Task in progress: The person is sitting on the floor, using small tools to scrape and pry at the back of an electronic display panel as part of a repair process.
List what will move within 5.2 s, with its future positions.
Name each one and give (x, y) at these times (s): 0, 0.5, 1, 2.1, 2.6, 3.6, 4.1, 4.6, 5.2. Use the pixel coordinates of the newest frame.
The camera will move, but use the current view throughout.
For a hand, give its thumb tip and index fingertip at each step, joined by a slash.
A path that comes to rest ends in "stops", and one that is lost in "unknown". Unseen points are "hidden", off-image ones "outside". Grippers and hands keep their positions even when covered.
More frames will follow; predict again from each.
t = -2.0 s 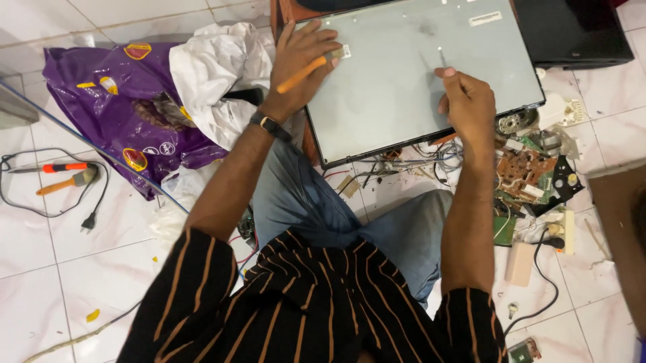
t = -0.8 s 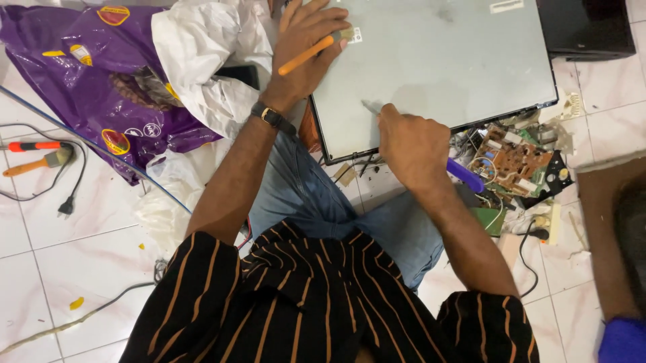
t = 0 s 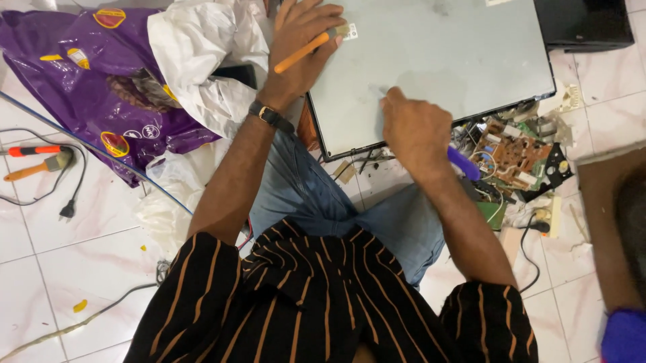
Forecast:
small brush with orange handle: (311, 47) (311, 48) (312, 48) (310, 51) (309, 52) (307, 51) (381, 175) (313, 27) (310, 40)
knife with purple handle: (426, 136) (425, 144) (422, 150) (424, 145) (421, 147) (404, 214) (376, 224) stops
left hand: (340, 39)/(345, 26) (341, 39)/(345, 24) (342, 39)/(347, 25) (340, 41)/(344, 26) (340, 41)/(344, 26) (341, 44)/(342, 27) (408, 182)/(418, 149) (332, 25)/outside (327, 24)/outside
right hand: (384, 105)/(395, 107) (382, 109)/(394, 109) (381, 116)/(399, 124) (385, 109)/(398, 113) (384, 113)/(394, 116) (373, 187)/(373, 197) (356, 206)/(357, 214) stops

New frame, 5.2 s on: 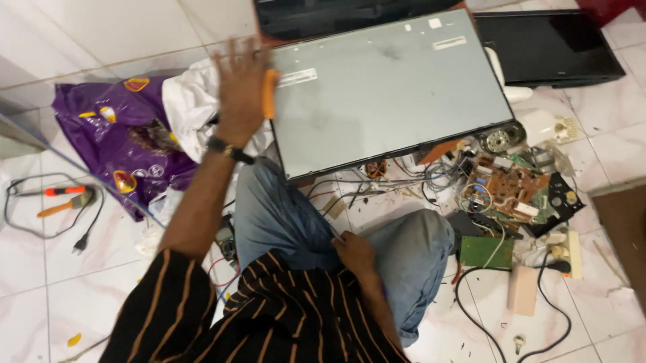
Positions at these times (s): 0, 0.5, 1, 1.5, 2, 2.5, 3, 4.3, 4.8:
small brush with orange handle: (271, 89) (413, 107) (370, 162) (376, 154) (388, 127) (256, 137) (278, 121) (309, 118) (357, 68)
grey display panel: (383, 96) (383, 96) (361, 100) (363, 94) (374, 90) (364, 95) stops
left hand: (283, 77)/(272, 47) (417, 102)/(414, 68) (398, 170)/(409, 146) (401, 159)/(409, 139) (408, 124)/(413, 107) (285, 135)/(285, 123) (297, 113)/(294, 98) (324, 113)/(322, 97) (361, 58)/(363, 55)

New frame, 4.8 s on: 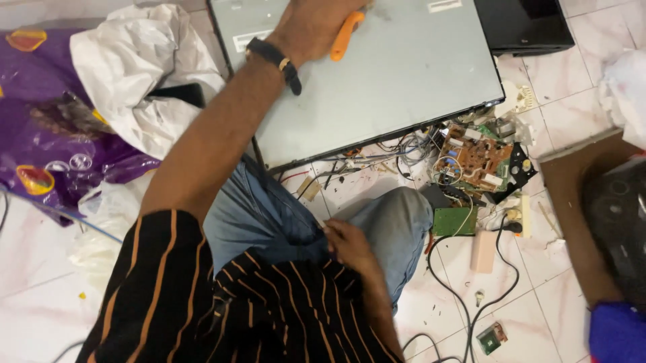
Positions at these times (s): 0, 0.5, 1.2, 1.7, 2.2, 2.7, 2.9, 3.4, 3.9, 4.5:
small brush with orange handle: (348, 28) (358, 38) stops
knife with purple handle: (351, 252) (459, 93) (435, 83) (440, 79) (434, 77) (428, 78) (429, 77) (431, 79) (440, 80) (432, 80)
left hand: (354, 14)/(357, 10) (360, 26)/(361, 15) (360, 31)/(371, 9) (363, 29)/(373, 11) stops
right hand: (328, 231)/(321, 232) (432, 75)/(429, 44) (411, 47)/(402, 18) (412, 48)/(401, 21) (411, 47)/(403, 19) (409, 47)/(400, 20) (410, 49)/(403, 18) (408, 49)/(400, 21) (416, 54)/(408, 23) (413, 54)/(407, 21)

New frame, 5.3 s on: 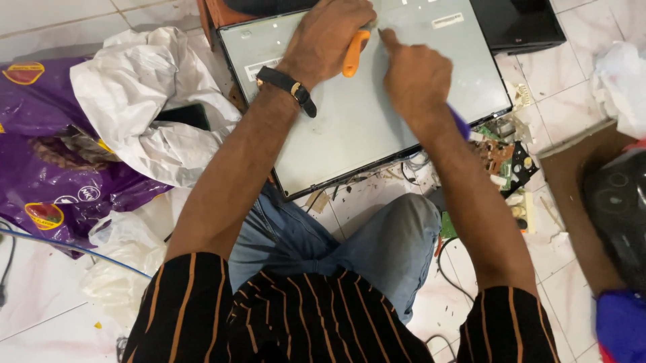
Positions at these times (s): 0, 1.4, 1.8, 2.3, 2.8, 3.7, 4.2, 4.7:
small brush with orange handle: (357, 45) (357, 32) (405, 14) (388, 14) (397, 99) (386, 7) (413, 84) (408, 173)
knife with purple handle: (424, 84) (445, 86) (449, 91) (452, 90) (454, 84) (450, 86) (449, 85) (449, 80)
left hand: (365, 37)/(371, 19) (367, 22)/outside (395, 3)/(398, 6) (382, 13)/(389, 17) (398, 91)/(410, 88) (386, 8)/(377, 0) (434, 121)/(426, 114) (421, 189)/(403, 180)
right hand: (401, 59)/(392, 29) (428, 56)/(424, 42) (440, 47)/(432, 45) (445, 48)/(437, 44) (447, 46)/(437, 46) (443, 50)/(435, 51) (444, 49)/(433, 50) (441, 45)/(430, 55)

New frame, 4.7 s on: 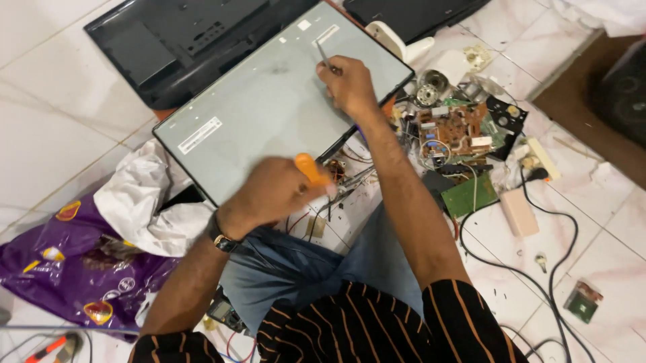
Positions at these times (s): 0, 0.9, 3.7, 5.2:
small brush with orange handle: (317, 177) (297, 197) (301, 275) (300, 274)
knife with purple handle: (343, 89) (344, 85) (349, 103) (331, 88)
left hand: (327, 188)/(322, 185) (311, 214)/(286, 220) (304, 272)/(299, 270) (310, 269)/(305, 272)
right hand: (319, 67)/(318, 78) (325, 71)/(323, 77) (319, 66)/(330, 86) (301, 78)/(306, 77)

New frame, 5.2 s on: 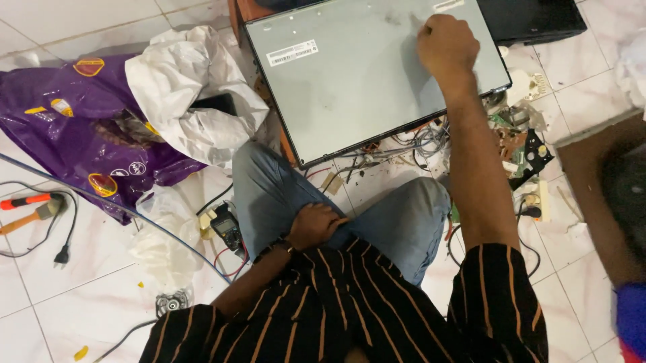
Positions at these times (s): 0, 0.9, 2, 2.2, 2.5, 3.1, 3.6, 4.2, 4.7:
small brush with orange handle: (333, 222) (334, 222) (323, 233) (322, 238) (319, 175) (314, 156) stops
knife with purple handle: (447, 56) (450, 60) (450, 70) (449, 74) (447, 59) (435, 74) (441, 69) (439, 66) (432, 67)
left hand: (346, 220)/(337, 221) (344, 219)/(336, 221) (325, 235)/(320, 231) (326, 239)/(315, 240) (321, 183)/(317, 175) (311, 156)/(320, 137) stops
right hand: (424, 32)/(426, 33) (421, 33)/(428, 36) (423, 43)/(427, 45) (421, 41)/(427, 46) (421, 37)/(427, 44) (413, 45)/(418, 51) (414, 35)/(420, 39) (414, 43)/(419, 44) (409, 45)/(414, 46)

